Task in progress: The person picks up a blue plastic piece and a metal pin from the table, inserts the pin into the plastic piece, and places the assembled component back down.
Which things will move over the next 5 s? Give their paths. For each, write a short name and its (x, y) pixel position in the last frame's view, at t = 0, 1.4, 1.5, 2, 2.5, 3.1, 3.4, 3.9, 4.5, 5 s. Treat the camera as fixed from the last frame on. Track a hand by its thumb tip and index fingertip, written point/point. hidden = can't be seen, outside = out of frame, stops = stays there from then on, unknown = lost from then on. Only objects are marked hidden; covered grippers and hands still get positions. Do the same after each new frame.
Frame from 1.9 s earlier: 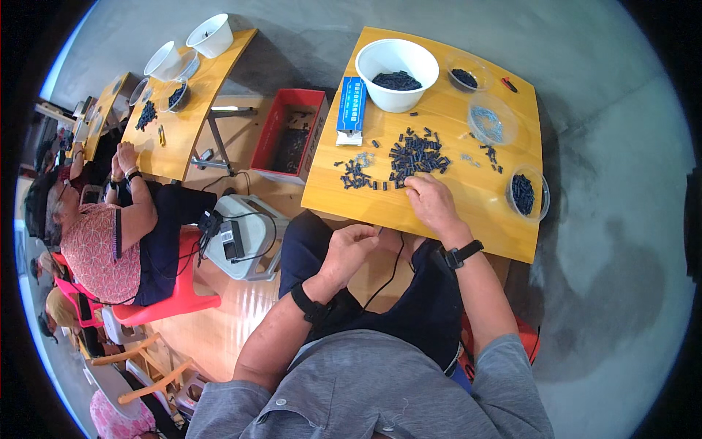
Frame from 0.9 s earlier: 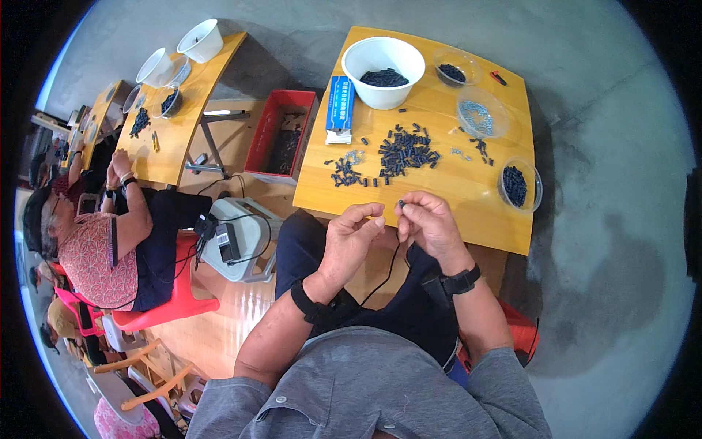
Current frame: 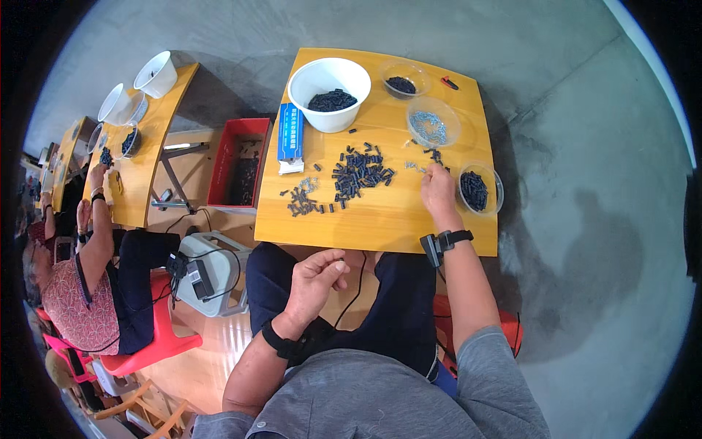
dark blue plastic piece: hidden hidden hidden hidden (356, 263) (357, 282) (356, 289) (353, 288) (345, 289) (340, 289)
small metal pin: hidden hidden hidden hidden (373, 245) (357, 288) (356, 289) (354, 291) hidden hidden
left hand: (339, 262)/(345, 256) (346, 270)/(351, 269) (346, 269)/(350, 269) (341, 262)/(346, 257) (353, 271)/(359, 265) (355, 289)/(362, 283) (356, 295)/(363, 291) (348, 297)/(358, 290) (350, 304)/(357, 304) (337, 294)/(342, 294)
right hand: (428, 174)/(429, 170) (398, 194)/(402, 193) (398, 194)/(402, 193) (402, 192)/(405, 193) (380, 243)/(378, 245) (367, 288)/(365, 287) (363, 301)/(361, 297) (364, 301)/(360, 297) (363, 299)/(357, 298) (343, 210)/(342, 207)

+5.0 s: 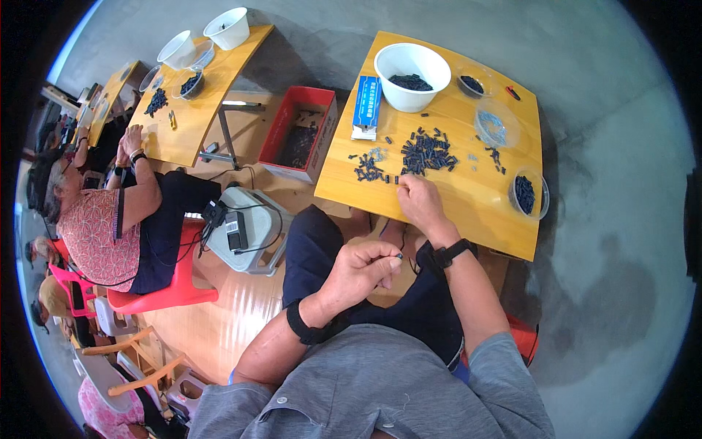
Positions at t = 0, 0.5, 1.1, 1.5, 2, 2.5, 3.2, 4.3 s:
dark blue plastic piece: (399, 256) (405, 249) (402, 242) (416, 227) (427, 237) (431, 242) (425, 238) (431, 233)
dark blue plastic piece: hidden hidden hidden (443, 182) (446, 220) (437, 236) (430, 235) (434, 230)
left hand: (396, 260)/(400, 262) (401, 253)/(405, 254) (400, 245)/(404, 247) (412, 234)/(419, 228) (423, 245)/(430, 237) (427, 250)/(437, 244) (423, 245)/(429, 243) (428, 238)/(435, 236)
right hand: (405, 187)/(404, 185) (429, 179)/(431, 178) (434, 177)/(435, 178) (446, 187)/(443, 182) (452, 225)/(448, 214) (445, 239)/(441, 232) (438, 238)/(436, 231) (443, 234)/(438, 228)

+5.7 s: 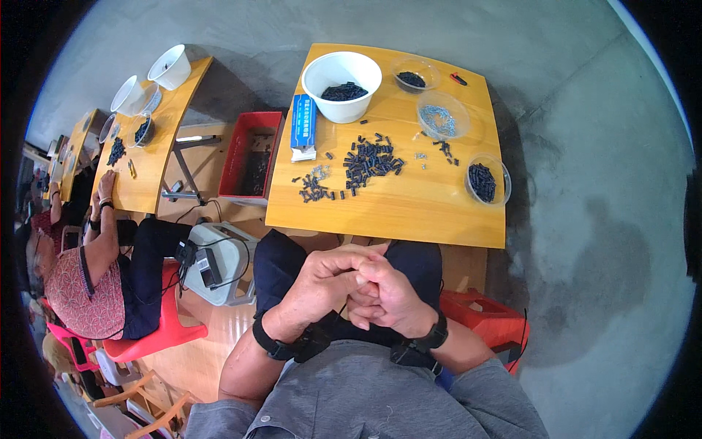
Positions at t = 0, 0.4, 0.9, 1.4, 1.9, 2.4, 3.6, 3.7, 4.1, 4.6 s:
dark blue plastic piece: hidden hidden hidden (398, 172) (377, 204) (370, 217) (368, 253) (367, 253) (365, 243) (365, 241)
left hand: (367, 277)/(381, 269) (373, 257)/(377, 229) (352, 257)/(354, 249) (348, 260)/(350, 253) (364, 218)/(365, 210) (369, 223)/(371, 212) (364, 257)/(368, 255) (364, 256)/(367, 256) (363, 245)/(369, 247) (361, 245)/(370, 241)
right hand: (359, 261)/(366, 285) (461, 188)/(459, 212) (430, 171)/(434, 173) (394, 177)/(402, 171) (377, 210)/(379, 201) (380, 222)/(375, 214) (406, 166)/(407, 160) (406, 165)/(407, 160) (408, 168)/(411, 166) (400, 198)/(397, 197)

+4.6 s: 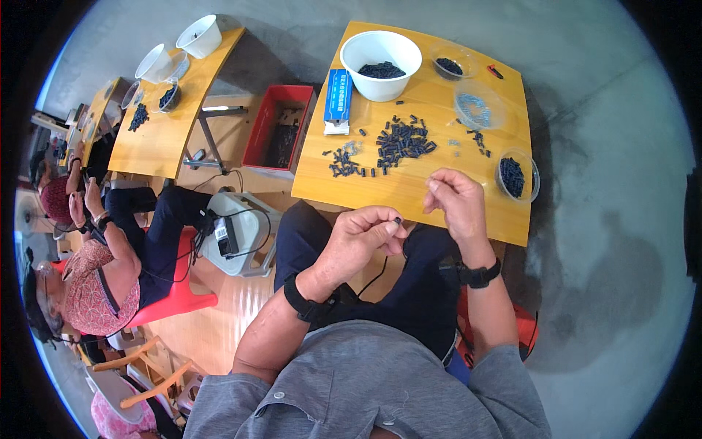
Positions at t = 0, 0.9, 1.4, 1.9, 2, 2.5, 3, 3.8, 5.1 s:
dark blue plastic piece: (397, 221) (401, 236) (398, 241) (400, 243) (402, 243) (403, 243) (404, 244) (406, 246) (387, 237)
small metal pin: (429, 181) (408, 232) (402, 241) (403, 242) (405, 242) (405, 244) (406, 244) (408, 245) hidden
left hand: (393, 224)/(402, 221) (398, 242)/(407, 239) (395, 247)/(402, 247) (397, 247)/(404, 246) (397, 247)/(405, 246) (399, 249)/(406, 248) (401, 249)/(408, 246) (403, 249)/(412, 246) (385, 241)/(391, 241)
right hand: (434, 182)/(431, 180) (416, 229)/(411, 229) (409, 242)/(405, 242) (411, 241)/(406, 242) (413, 240)/(409, 241) (413, 241)/(409, 242) (411, 247)/(406, 247) (414, 249)/(417, 247) (407, 173)/(411, 168)

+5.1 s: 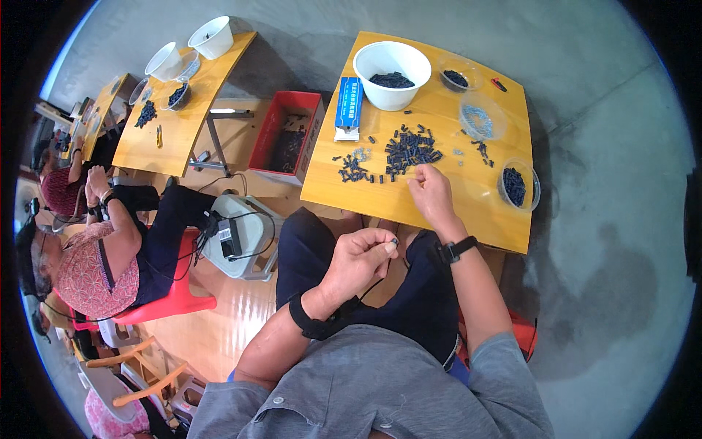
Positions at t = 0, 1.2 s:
right hand: (413, 181)/(417, 176) (436, 210)/(427, 202)

